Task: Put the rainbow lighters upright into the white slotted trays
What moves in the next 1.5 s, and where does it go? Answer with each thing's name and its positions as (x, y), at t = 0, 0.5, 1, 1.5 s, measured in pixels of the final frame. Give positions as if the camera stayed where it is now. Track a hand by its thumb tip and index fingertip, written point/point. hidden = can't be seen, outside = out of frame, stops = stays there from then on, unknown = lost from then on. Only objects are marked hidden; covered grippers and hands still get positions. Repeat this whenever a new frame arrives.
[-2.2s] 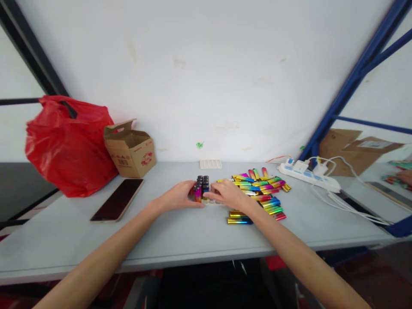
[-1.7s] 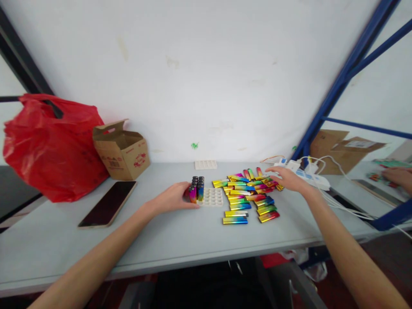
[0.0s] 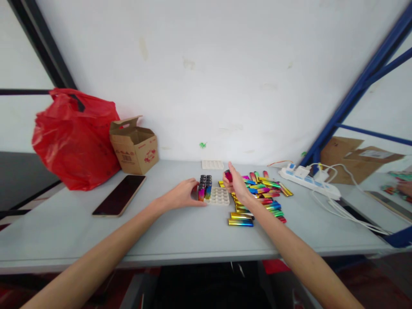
pink-topped rainbow lighter: (229, 177) (224, 181) (215, 197) (210, 195)
right hand: (226, 163)/(229, 181) (221, 168)/(222, 185) (209, 188)/(216, 194) (207, 195)/(210, 193)

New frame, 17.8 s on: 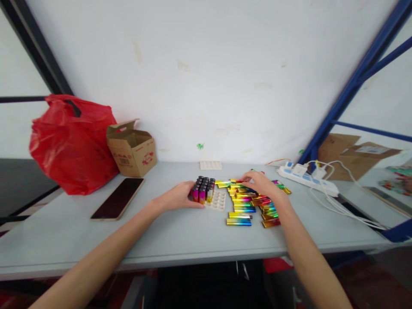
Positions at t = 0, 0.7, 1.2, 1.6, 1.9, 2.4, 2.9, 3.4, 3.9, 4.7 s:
green and gold rainbow lighter: (243, 180) (234, 177) (232, 176) (230, 179) (217, 192) (213, 195) (211, 195) (212, 195) (210, 196) (208, 199)
green and gold rainbow lighter: (254, 174) (254, 174) (254, 174) (254, 174) (254, 174) (254, 174) (251, 175) (249, 176) (243, 164) (231, 180)
right hand: (242, 182)/(240, 183) (234, 169)/(237, 175) (226, 172)/(233, 184) (223, 175)/(228, 185) (216, 186)/(225, 194) (210, 197)/(214, 197) (233, 174)/(234, 178) (251, 176)/(251, 173) (240, 162)/(242, 160) (223, 177)/(230, 186)

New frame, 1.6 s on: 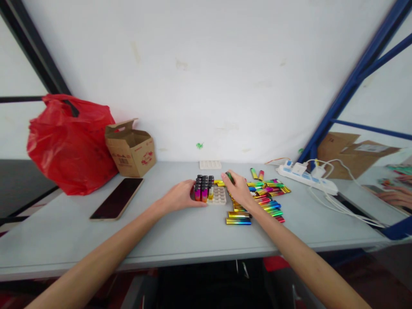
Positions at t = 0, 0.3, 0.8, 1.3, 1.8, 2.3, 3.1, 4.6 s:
green and gold rainbow lighter: (230, 179) (217, 192) (213, 195) (211, 194) (211, 194) (210, 196) (208, 198) (208, 198)
green and gold rainbow lighter: (254, 173) (254, 173) (254, 173) (251, 174) (249, 175) (243, 163) (230, 179) (218, 187)
right hand: (222, 175)/(228, 184) (215, 186)/(224, 193) (210, 197)/(214, 196) (233, 173)/(234, 178) (251, 175)/(251, 172) (240, 162)/(242, 159) (223, 176)/(230, 186) (236, 179)/(233, 177)

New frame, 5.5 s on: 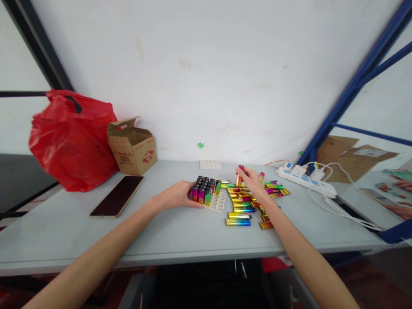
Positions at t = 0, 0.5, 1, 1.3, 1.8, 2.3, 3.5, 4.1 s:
red and gold rainbow lighter: (239, 177) (237, 176) (230, 179) (222, 188) (217, 187) (217, 188) (217, 188) hidden
gold and blue rainbow lighter: (239, 215) (239, 215) (239, 215) (239, 215) (239, 215) (239, 215) (238, 168) (233, 180)
right hand: (236, 168)/(237, 176) (229, 171)/(236, 183) (226, 174)/(226, 183) (219, 181)/(227, 190) (214, 189)/(222, 192) (248, 193)/(247, 195) (237, 163)/(236, 170) (224, 177)/(235, 186)

